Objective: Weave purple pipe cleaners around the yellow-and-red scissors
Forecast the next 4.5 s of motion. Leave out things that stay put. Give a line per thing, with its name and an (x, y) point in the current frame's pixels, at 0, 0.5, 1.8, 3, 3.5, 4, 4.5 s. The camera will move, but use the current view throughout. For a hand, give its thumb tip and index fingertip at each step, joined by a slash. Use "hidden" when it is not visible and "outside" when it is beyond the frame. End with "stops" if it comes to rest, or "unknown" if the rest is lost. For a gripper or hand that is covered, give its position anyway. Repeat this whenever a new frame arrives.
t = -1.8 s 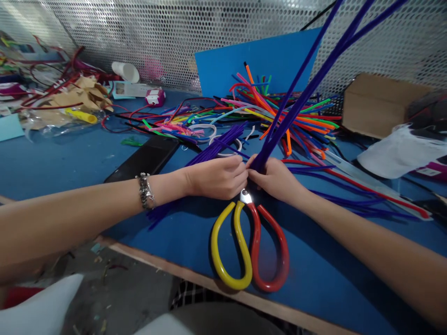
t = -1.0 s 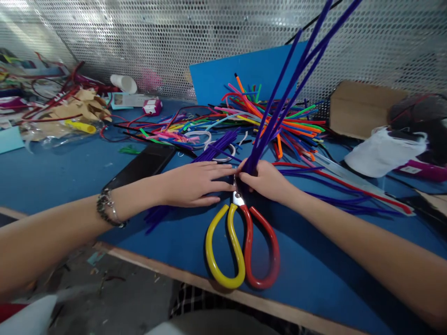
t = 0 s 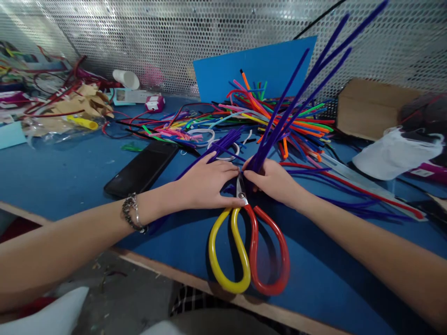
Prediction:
bunch of purple pipe cleaners: (286, 114) (221, 131) (231, 179) (225, 180) (225, 182) (233, 187) (238, 190)
left hand: (246, 206)/(240, 175) (241, 200)/(237, 179) (243, 221)/(232, 195) (233, 173)/(234, 176) (233, 171)/(235, 175) (242, 200)/(242, 174) (243, 200)/(241, 174)
right hand: (245, 173)/(241, 173) (233, 198)/(230, 168) (222, 223)/(226, 180) (226, 217)/(228, 181) (226, 218)/(228, 182) (237, 207)/(229, 181) (253, 198)/(241, 176)

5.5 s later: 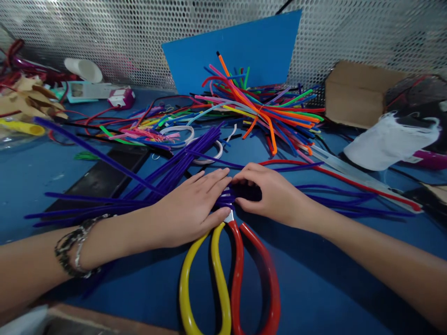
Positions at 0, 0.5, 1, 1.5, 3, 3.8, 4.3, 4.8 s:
single purple pipe cleaner: (269, 169) (269, 169) (269, 169) (269, 169) (269, 169) (269, 169) (269, 169) (257, 159)
left hand: (230, 210)/(232, 180) (230, 206)/(230, 176) (230, 207)/(229, 178) (230, 208)/(229, 178) (228, 201)/(233, 183) (226, 195)/(230, 189) (225, 197)/(227, 190) (223, 196)/(226, 189)
right hand: (239, 198)/(229, 187) (233, 207)/(226, 186) (234, 204)/(227, 186) (230, 204)/(230, 189) (255, 199)/(241, 193) (256, 202)/(242, 196) (243, 182)/(236, 177) (226, 132)/(230, 143)

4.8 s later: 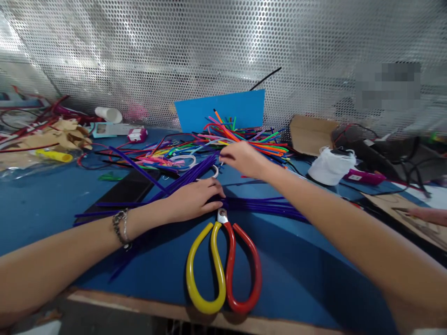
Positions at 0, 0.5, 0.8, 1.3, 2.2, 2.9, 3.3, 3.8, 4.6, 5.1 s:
single purple pipe cleaner: (244, 176) (343, 175) (246, 256) stops
right hand: (222, 158)/(225, 165) (307, 173)/(275, 175) (264, 239)/(237, 238) (244, 206)/(232, 204) (232, 210)/(226, 205) (230, 206)/(221, 198) (228, 212)/(220, 198) stops

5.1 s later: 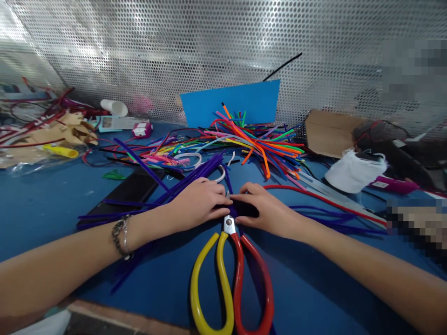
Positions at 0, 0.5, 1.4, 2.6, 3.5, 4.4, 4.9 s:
bunch of purple pipe cleaners: (234, 207) (235, 207) (217, 209) (208, 197) (226, 164) (203, 190) (203, 198)
left hand: (227, 212)/(229, 207) (228, 212)/(229, 204) (184, 245)/(181, 251) (228, 240)/(213, 193) (246, 227)/(243, 188) (223, 229)/(216, 198) (239, 235)/(229, 202)

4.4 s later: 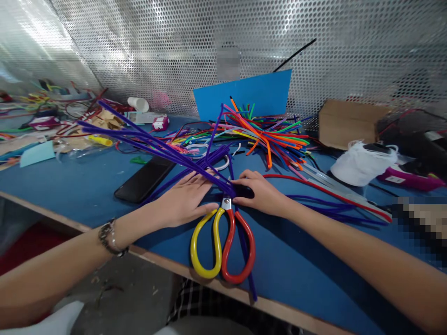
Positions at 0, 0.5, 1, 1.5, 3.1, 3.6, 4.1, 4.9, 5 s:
bunch of purple pipe cleaners: (206, 173) (206, 180) (209, 178) (215, 180) (208, 176) (179, 156) (249, 153) (285, 162) (291, 167)
left hand: (219, 204)/(217, 181) (233, 211)/(229, 186) (239, 215)/(234, 186) (238, 204)/(235, 189) unknown
right hand: (232, 201)/(228, 184) (232, 200)/(228, 185) (233, 203)/(228, 188) (233, 201)/(230, 189) (237, 194)/(228, 197) (190, 199)/(194, 202) (216, 190)/(221, 193) (244, 186)/(245, 180) (248, 188)/(243, 181)

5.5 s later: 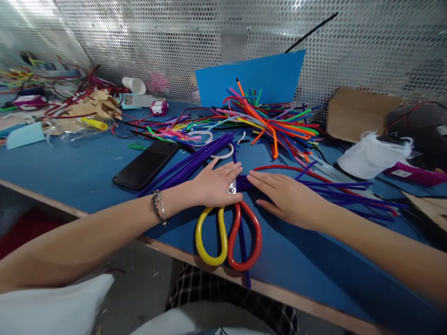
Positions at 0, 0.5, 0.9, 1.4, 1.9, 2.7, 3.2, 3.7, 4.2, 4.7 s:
bunch of purple pipe cleaners: (311, 189) (310, 187) (304, 185) (300, 182) (303, 181) (296, 177) stops
right hand: (258, 198)/(246, 180) (259, 211)/(248, 185) (256, 202)/(243, 188) (257, 201)/(242, 191) stops

